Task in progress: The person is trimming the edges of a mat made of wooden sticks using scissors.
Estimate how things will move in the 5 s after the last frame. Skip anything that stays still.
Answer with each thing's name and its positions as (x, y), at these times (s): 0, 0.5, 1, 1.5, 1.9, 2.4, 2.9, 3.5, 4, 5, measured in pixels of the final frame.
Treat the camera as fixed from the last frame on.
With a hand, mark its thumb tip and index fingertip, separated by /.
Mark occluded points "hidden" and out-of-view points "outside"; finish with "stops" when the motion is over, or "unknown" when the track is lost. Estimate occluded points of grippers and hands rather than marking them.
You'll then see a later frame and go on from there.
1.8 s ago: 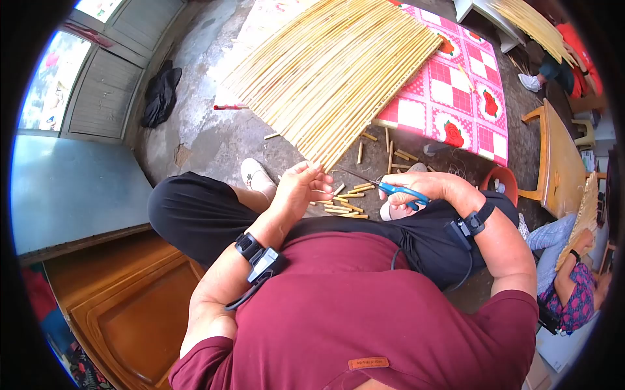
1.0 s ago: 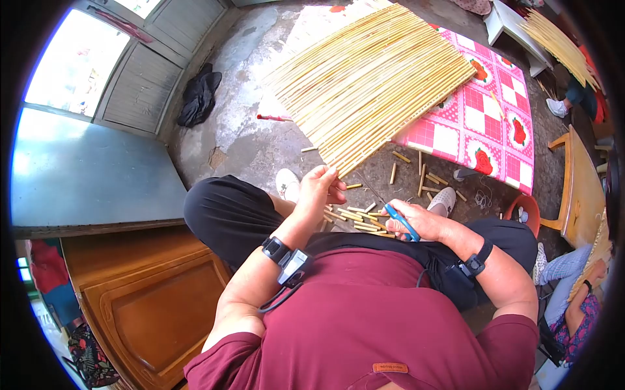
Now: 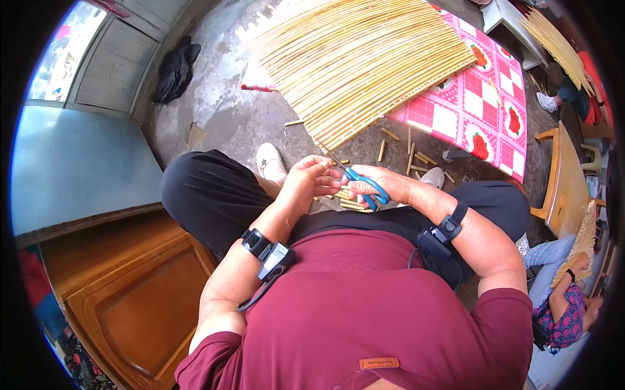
blue-handled scissors: (353, 175) (347, 176) (349, 177) (349, 179) (350, 178) (350, 179) (345, 173) stops
left hand: (327, 162)/(329, 164) (328, 161)/(335, 163) (337, 164)/(345, 165) (345, 162)/(339, 169) (344, 160)/(337, 169) (345, 165)/(341, 171) (338, 158)/(340, 162) (335, 153)/(339, 160) (335, 156)/(334, 163) (337, 156)/(339, 159)
right hand: (348, 186)/(342, 185) (336, 190)/(340, 183) (335, 190)/(342, 181) (336, 194)/(341, 178) (338, 195)/(340, 175) (341, 198)/(341, 182) (336, 188)/(335, 181) (331, 185)/(333, 181) (330, 186)/(328, 180) (333, 184)/(338, 181)

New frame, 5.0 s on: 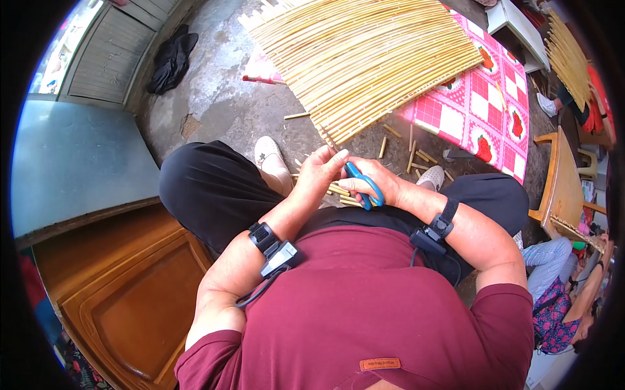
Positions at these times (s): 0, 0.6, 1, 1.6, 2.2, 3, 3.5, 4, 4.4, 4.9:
blue-handled scissors: (351, 169) (350, 169) (353, 173) (372, 187) (352, 174) (348, 166) (347, 165) (348, 164) stops
left hand: (344, 154)/(345, 157) (344, 155)/(344, 158) (320, 144)/(324, 146) (329, 144)/(329, 147) (327, 165)/(336, 158) (338, 154)/(347, 153) (341, 153)/(349, 156) (343, 152)/(351, 152) (343, 154)/(349, 155) (345, 155)/(355, 158)
right hand: (340, 183)/(344, 179) (339, 186)/(341, 175) (346, 192)/(347, 186) (371, 209)/(370, 198) (345, 191)/(347, 184) (337, 179)/(341, 175) (334, 172)/(336, 176) (335, 176)/(338, 173) (337, 178)/(340, 172) (338, 178)/(344, 173)

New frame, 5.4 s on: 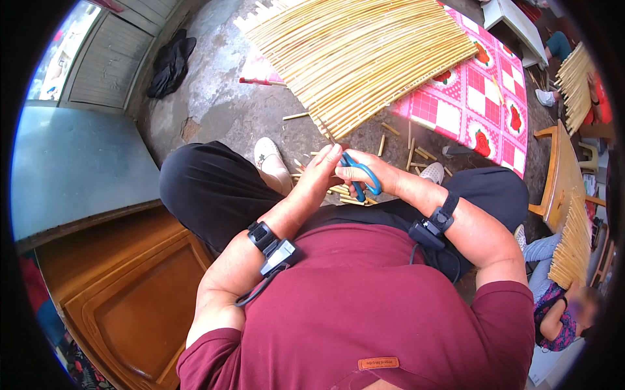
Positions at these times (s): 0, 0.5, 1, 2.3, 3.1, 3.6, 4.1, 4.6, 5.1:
blue-handled scissors: (347, 159) (343, 153) (344, 155) (361, 187) (359, 175) (341, 152) stops
left hand: (334, 146)/(351, 151) (328, 143)/(347, 153) (359, 164)/(352, 146) (319, 129)/(322, 131) (290, 134)/(292, 130) (314, 137)/(334, 141) (345, 162)/(346, 139) (362, 160)/(348, 137) (361, 163)/(350, 140)
right hand: (335, 170)/(340, 172) (330, 162)/(333, 168) (338, 172)/(340, 167) (359, 208)/(356, 192) (354, 193)/(355, 186) (328, 162)/(327, 163) (330, 167)/(333, 166) (331, 164)/(342, 167) (336, 165)/(341, 161)

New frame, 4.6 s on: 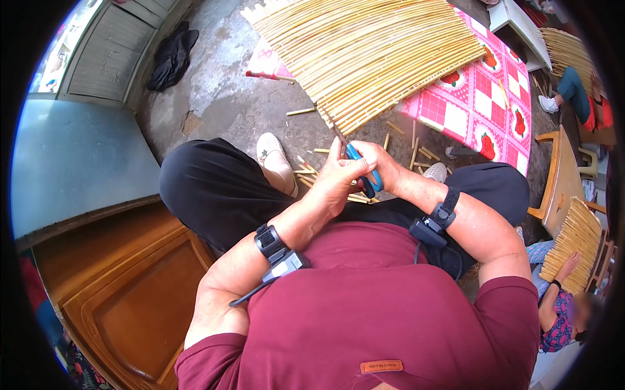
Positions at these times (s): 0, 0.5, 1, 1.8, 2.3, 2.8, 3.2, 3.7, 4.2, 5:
blue-handled scissors: (351, 151) (352, 151) (369, 180) (393, 186) (387, 161) (383, 159) (388, 164) (388, 159) (381, 156) (378, 155)
left hand: (373, 160)/(357, 136) (372, 164)/(359, 139) (319, 132)/(330, 131) (380, 178)/(377, 188) (385, 181)/(384, 171) (372, 156)/(378, 160) (384, 153)/(386, 158) (380, 156)/(383, 159) (375, 151)/(392, 159) (405, 164)/(390, 156)
right hand: (339, 163)/(349, 166) (344, 164)/(348, 160) (363, 198)/(371, 193) (392, 206)/(400, 192) (382, 176)/(383, 177) (374, 171)/(380, 176) (374, 174)/(379, 173) (376, 174)/(380, 174) (371, 168)/(375, 172) (374, 165)/(367, 166)

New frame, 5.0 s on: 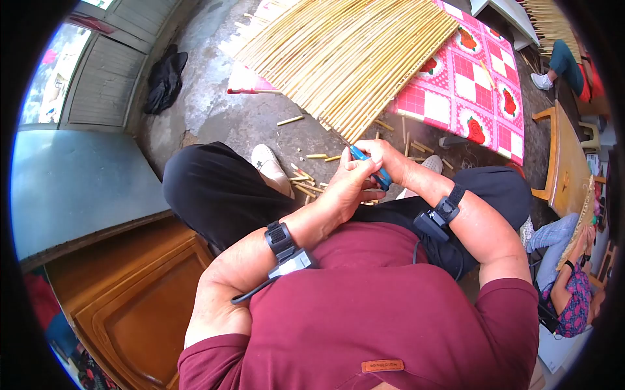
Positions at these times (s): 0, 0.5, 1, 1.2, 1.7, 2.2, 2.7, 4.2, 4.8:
blue-handled scissors: (356, 153) (357, 152) (357, 149) (353, 144) (351, 143) (355, 141) (356, 142) (364, 144) (364, 143)
left hand: (379, 159)/(368, 152) (381, 159)/(371, 151) (363, 160)/(370, 152) (354, 155)/(370, 152) (352, 158)/(364, 155) (353, 158)/(369, 156) (359, 163)/(366, 153) (360, 166)/(369, 157) (362, 168)/(371, 158)
right hand: (352, 163)/(348, 166) (354, 162)/(350, 163) (352, 159)/(348, 167) (342, 148)/(345, 163) (347, 154)/(349, 160) (349, 153)/(358, 158) (348, 151)/(350, 160) (355, 158)/(369, 161) (354, 157)/(371, 159)

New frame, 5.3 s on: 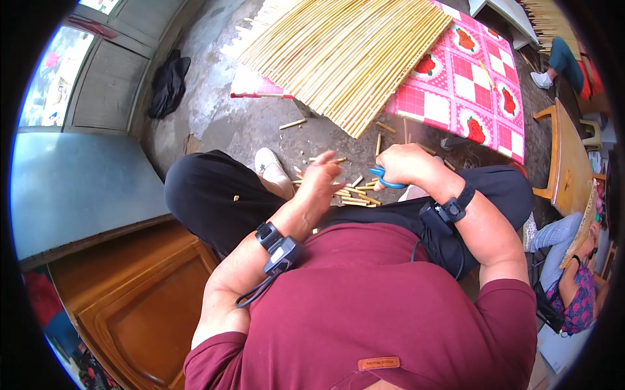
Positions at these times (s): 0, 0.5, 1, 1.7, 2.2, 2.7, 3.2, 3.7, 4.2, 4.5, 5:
wooden stick mat: (346, 53) (359, 39) (368, 55) (362, 47) (331, 11) (113, 182) (377, 149) (353, 110) (354, 86) (360, 79) (360, 75)
blue-handled scissors: (378, 174) (388, 189) (389, 189) (400, 107) (485, 61) (467, 60) (486, 71) (493, 93) (493, 54) (487, 72) (484, 90)
left hand: (340, 167)/(337, 154) (356, 123)/(363, 126) (348, 186)/(346, 197) (314, 127)/(319, 92) (150, 63)/(151, 42) unknown
right hand: (379, 190)/(389, 173) (400, 192)/(399, 187) (396, 215)/(399, 195) (390, 123)/(404, 103) (468, 64)/(470, 63) (455, 66)/(453, 61) (471, 85)/(473, 71) (474, 117)/(500, 80) (499, 82)/(505, 46) (499, 101)/(498, 63) (504, 110)/(497, 82)

